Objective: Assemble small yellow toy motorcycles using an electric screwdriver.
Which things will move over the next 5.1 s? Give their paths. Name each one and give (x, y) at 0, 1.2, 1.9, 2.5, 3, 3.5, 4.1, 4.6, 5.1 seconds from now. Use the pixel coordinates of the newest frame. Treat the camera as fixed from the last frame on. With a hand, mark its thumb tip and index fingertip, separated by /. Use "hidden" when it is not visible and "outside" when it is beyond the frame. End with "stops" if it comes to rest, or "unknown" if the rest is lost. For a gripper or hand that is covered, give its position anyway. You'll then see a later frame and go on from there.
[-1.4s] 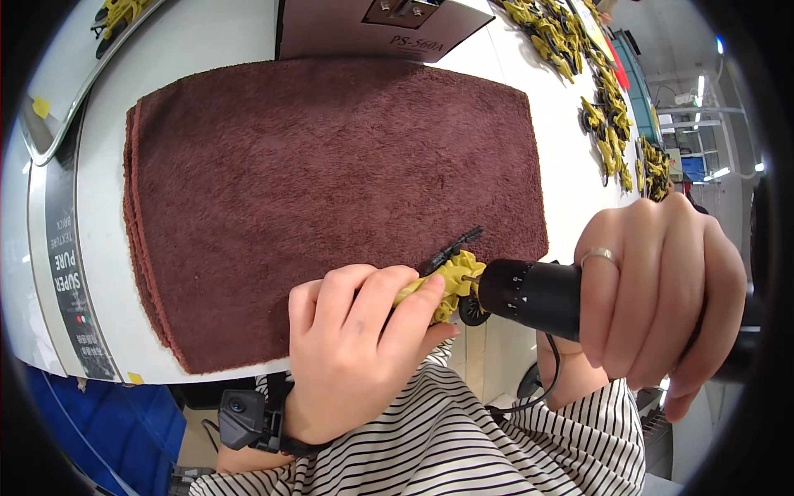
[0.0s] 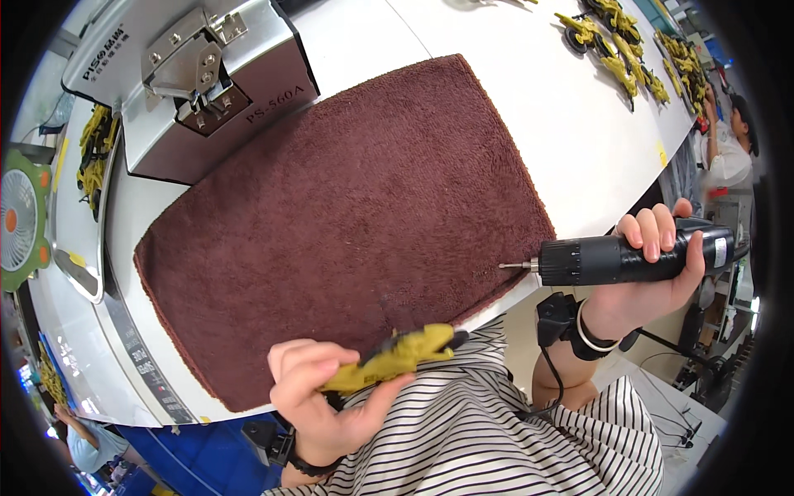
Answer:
black electric screwdriver: (627, 258) (677, 270) (673, 294) (658, 316) (615, 382) (545, 429) (466, 460) (469, 494) (709, 393)
yellow toy motorcycle: hidden outside outside (415, 360) (374, 334) (347, 344) (317, 355) (334, 355) (352, 411)
left hand: (416, 379)/(337, 354) (258, 462)/(219, 464) unknown
right hand: (697, 240)/(683, 199) (696, 279)/(694, 227) (695, 304)/(692, 265) (713, 339)/(716, 289) (674, 462)/(723, 385) unknown

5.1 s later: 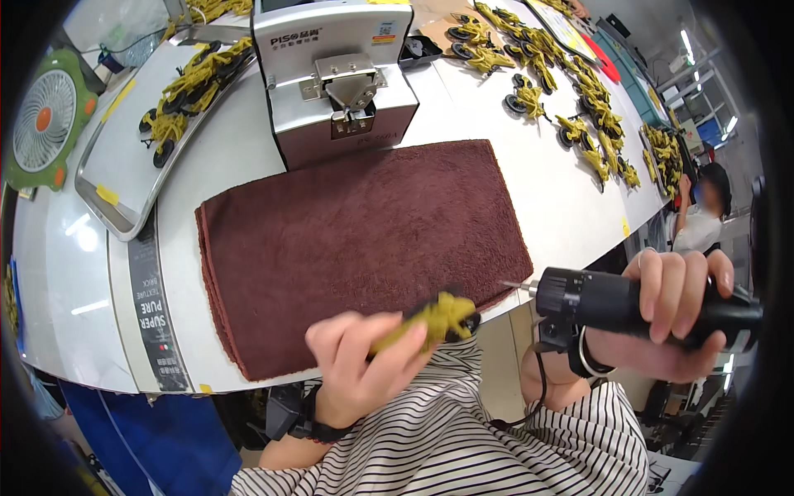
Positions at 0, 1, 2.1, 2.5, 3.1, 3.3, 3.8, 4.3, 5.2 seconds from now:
black electric screwdriver: (643, 309) (626, 287) (633, 333) (605, 327) (571, 336) (568, 332) (549, 348) (548, 339) (559, 313)
yellow toy motorcycle: (527, 99) (527, 99) (511, 233) (426, 318) (440, 316) (443, 315) stops
left hand: (422, 350)/(418, 332) (240, 416)/(235, 410) (530, 253)/(522, 196) (435, 335)/(423, 291) (435, 335)/(433, 287) (438, 335)/(434, 287) (442, 336)/(436, 288) (443, 337)/(437, 290) (441, 335)/(441, 297)
right hand: (705, 349)/(716, 282) (647, 301)/(645, 264) (665, 350)/(664, 322) (654, 360)/(663, 317) (606, 407)/(635, 346) (606, 399)/(635, 337) (573, 434)/(610, 380) (579, 411)/(607, 356) (603, 392)/(630, 306)

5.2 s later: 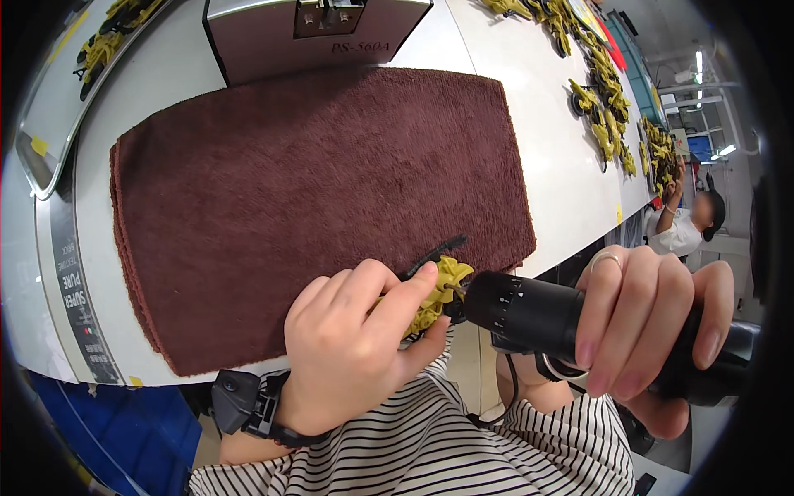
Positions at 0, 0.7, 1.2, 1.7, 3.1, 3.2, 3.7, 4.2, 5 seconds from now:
black electric screwdriver: (608, 332) (594, 327) (589, 326) (586, 323) (633, 306) (634, 304) (629, 308) (567, 411) (551, 404)
yellow toy motorcycle: (431, 294) (430, 291) (427, 290) hidden (412, 395) (413, 392) (268, 455) (380, 359) (384, 354)
right hand: (644, 440)/(700, 343) (643, 429)/(684, 356) (651, 420)/(682, 356) (658, 422)/(687, 351) (683, 352)/(694, 300) (669, 343)/(677, 282) (660, 334)/(664, 277) (623, 467)/(641, 422) (615, 492)/(659, 449)

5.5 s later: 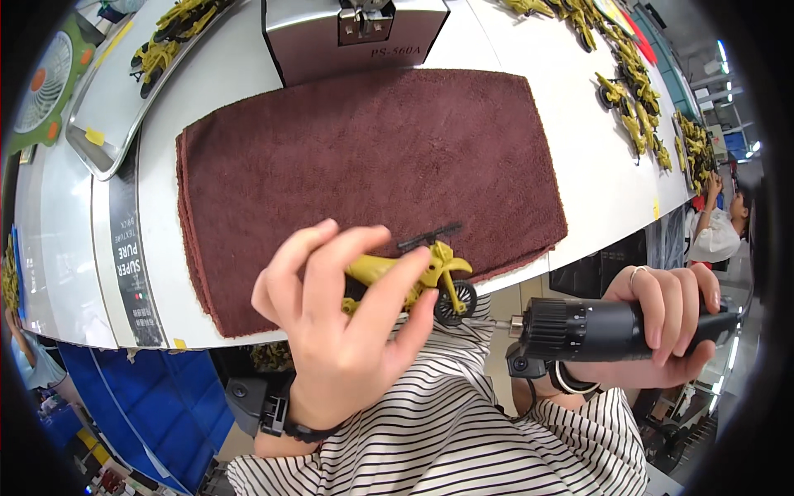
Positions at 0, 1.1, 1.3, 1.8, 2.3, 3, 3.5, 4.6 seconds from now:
black electric screwdriver: (627, 330) (617, 328) (593, 348) (579, 354) (551, 361) (567, 346) (568, 330) (521, 229)
yellow toy motorcycle: (403, 278) (405, 275) (410, 275) (419, 279) (419, 282) (423, 282) (425, 281) hidden
left hand: (412, 307)/(414, 267) (391, 326)/(362, 300) (441, 312)/(398, 264) (418, 307)/(414, 257) (417, 307)/(420, 258) (431, 310)/(428, 260) (435, 312)/(431, 260) unknown
right hand: (709, 357)/(713, 307) (696, 398)/(728, 323) (650, 462)/(698, 396) (615, 486)/(677, 417) outside/(661, 472) (581, 490)/(651, 433) (607, 483)/(667, 405) (679, 283)/(649, 120)

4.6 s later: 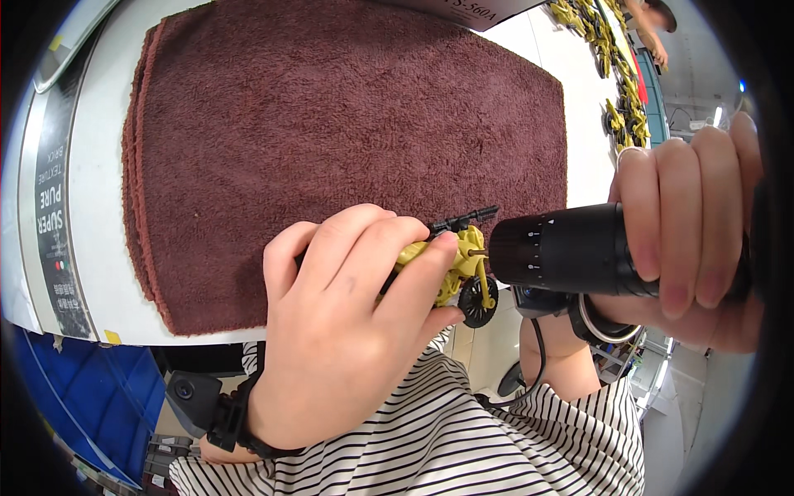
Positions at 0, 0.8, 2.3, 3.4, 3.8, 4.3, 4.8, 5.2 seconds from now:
black electric screwdriver: (627, 250) (680, 325) (639, 288) (610, 347) (609, 345) (605, 335) (595, 348) (596, 362)
yellow toy motorcycle: hidden (415, 215) (400, 230) (412, 228) stops

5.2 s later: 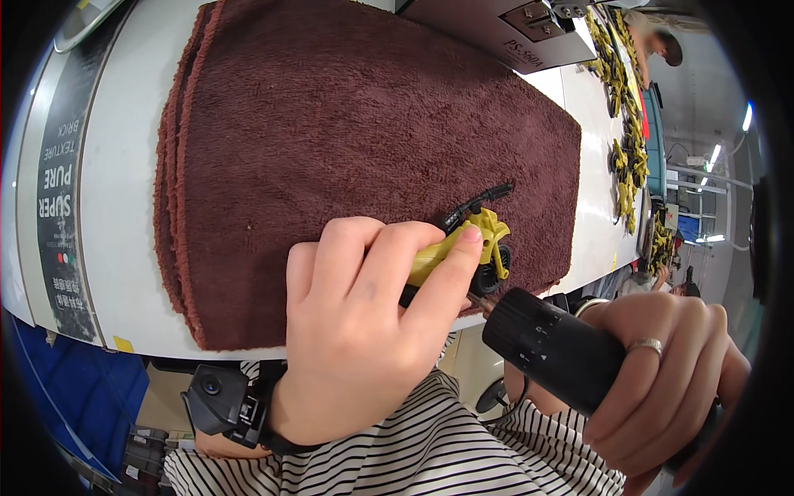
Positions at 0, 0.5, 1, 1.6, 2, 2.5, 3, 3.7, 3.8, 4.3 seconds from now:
black electric screwdriver: (602, 378) (631, 336) (616, 374) (610, 367) (599, 393) (614, 372) (608, 371) (605, 381) stops

